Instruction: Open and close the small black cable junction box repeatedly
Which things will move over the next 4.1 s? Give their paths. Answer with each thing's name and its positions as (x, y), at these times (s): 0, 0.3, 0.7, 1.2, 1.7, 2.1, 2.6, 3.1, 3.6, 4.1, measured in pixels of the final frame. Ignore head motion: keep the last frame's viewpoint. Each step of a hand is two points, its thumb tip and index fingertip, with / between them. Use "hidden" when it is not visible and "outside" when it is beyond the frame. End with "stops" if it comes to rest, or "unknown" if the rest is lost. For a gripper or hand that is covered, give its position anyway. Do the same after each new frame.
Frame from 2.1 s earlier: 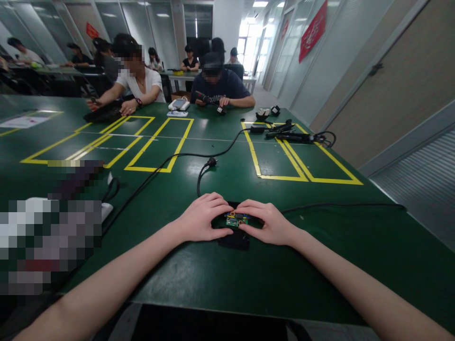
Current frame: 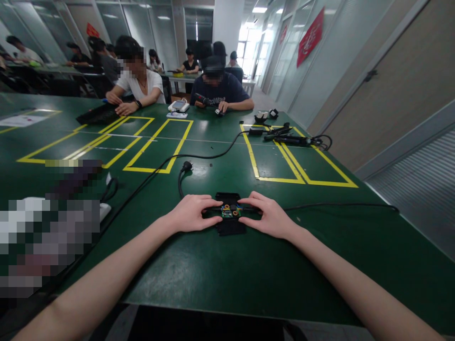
green circuit board with black power cord: (231, 211) (230, 212) (231, 212) (235, 220) stops
left hand: (221, 219)/(223, 205) (220, 218)/(222, 205) (220, 218)/(223, 204) (212, 217)/(206, 219) (211, 216)/(201, 219) (213, 216)/(206, 219) (215, 218)/(218, 217) (216, 220)/(219, 221) (217, 220)/(220, 221) (216, 220)/(217, 224)
right hand: (239, 218)/(236, 205) (239, 218)/(236, 205) (238, 223)/(236, 205) (248, 209)/(255, 222) (242, 212)/(245, 221) (244, 211)/(245, 219) (245, 218)/(247, 222) (245, 213)/(251, 224) (245, 216)/(253, 226) (246, 217)/(251, 225)

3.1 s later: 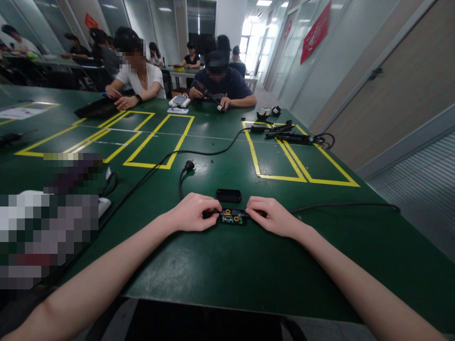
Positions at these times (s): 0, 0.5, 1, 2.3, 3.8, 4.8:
black junction box lid: (229, 195) (229, 195) (229, 195) (231, 201) (231, 212) (233, 208)
left hand: (216, 216)/(219, 217) (217, 217)/(220, 217) (217, 216)/(217, 220) (221, 208)/(224, 210) (214, 200)/(222, 194) (229, 215)/(233, 202)
right hand: (246, 210)/(251, 221) (245, 213)/(254, 223) (246, 214)/(251, 222) (242, 206)/(239, 207) (248, 218)/(241, 215) (236, 217)/(233, 207)

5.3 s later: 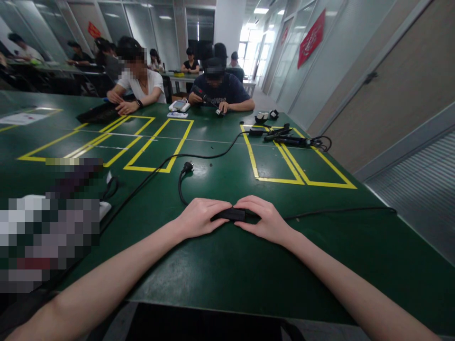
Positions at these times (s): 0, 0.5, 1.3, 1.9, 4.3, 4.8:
black junction box lid: (232, 213) (229, 217) (233, 209) (233, 210) hidden (334, 180)
black junction box base: (233, 219) (230, 223) (234, 216) (233, 215) hidden (327, 188)

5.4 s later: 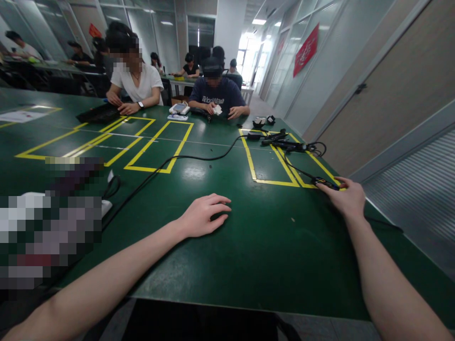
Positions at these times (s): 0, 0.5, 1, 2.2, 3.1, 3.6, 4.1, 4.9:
black junction box lid: hidden hidden hidden hidden hidden hidden (229, 216) (235, 203)
black junction box base: (323, 192) (320, 190) hidden (316, 191) (315, 193) (283, 212) (234, 242) (236, 239)
green circuit board with black power cord: (328, 185) (327, 188) hidden (321, 188) (332, 187) (292, 204) (238, 227) (238, 226)
left hand: (226, 216)/(231, 214) (226, 216)/(231, 216) (226, 216)/(231, 216) (227, 216)/(230, 217) (227, 217)/(231, 218) (227, 218)/(231, 218) (235, 232)/(235, 214) (230, 230)/(232, 219)
right hand: (318, 184)/(330, 180) (311, 187)/(320, 189) unknown

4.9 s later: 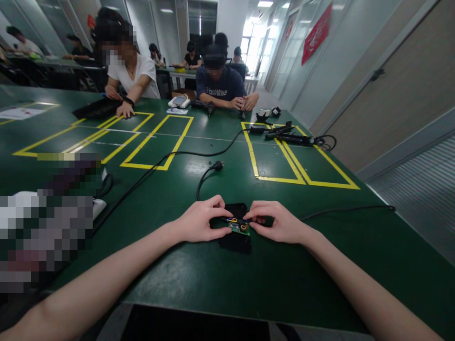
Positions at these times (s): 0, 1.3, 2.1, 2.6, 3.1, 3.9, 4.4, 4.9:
green circuit board with black power cord: (238, 226) (236, 217) (235, 215) (234, 218) (232, 218) (230, 214) (229, 211) (234, 227)
left hand: (230, 231)/(232, 219) (227, 220)/(231, 209) (224, 220)/(225, 213) (224, 223)/(228, 215) (220, 222)/(224, 213) (221, 215)/(225, 209) (215, 208)/(213, 210) (220, 210)/(208, 220)
right hand: (249, 224)/(243, 225) (244, 226)/(242, 213) (242, 218)/(239, 212) (241, 222)/(238, 215) (244, 224)/(240, 216) (239, 220)/(235, 210) (250, 206)/(260, 217) (252, 212)/(268, 226)

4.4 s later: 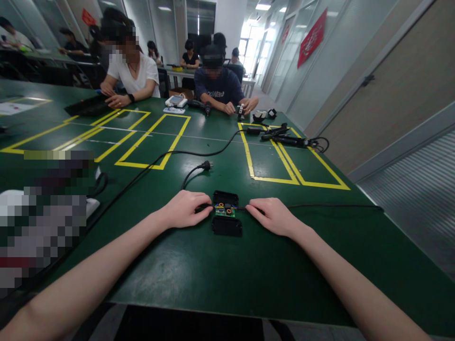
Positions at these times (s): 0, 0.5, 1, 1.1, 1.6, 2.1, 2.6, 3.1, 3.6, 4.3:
green circuit board with black power cord: (225, 210) (229, 227) (228, 225) (228, 225) (225, 217) stops
left hand: (211, 208)/(209, 210) (215, 210)/(204, 219) (215, 209)/(205, 218) (216, 209)/(205, 219) (212, 204)/(203, 213) (213, 205)/(205, 214) (215, 206)/(207, 214) (217, 203)/(213, 212) (216, 203)/(214, 210) (214, 203)/(218, 195)
right hand: (245, 206)/(255, 217) (247, 212)/(262, 225) (245, 213)/(261, 225) (245, 213)/(260, 225) (243, 212)/(253, 223) (241, 218)/(243, 226) (240, 213)/(243, 222) (241, 213)/(245, 222) (241, 213)/(246, 222) (237, 207)/(234, 198)

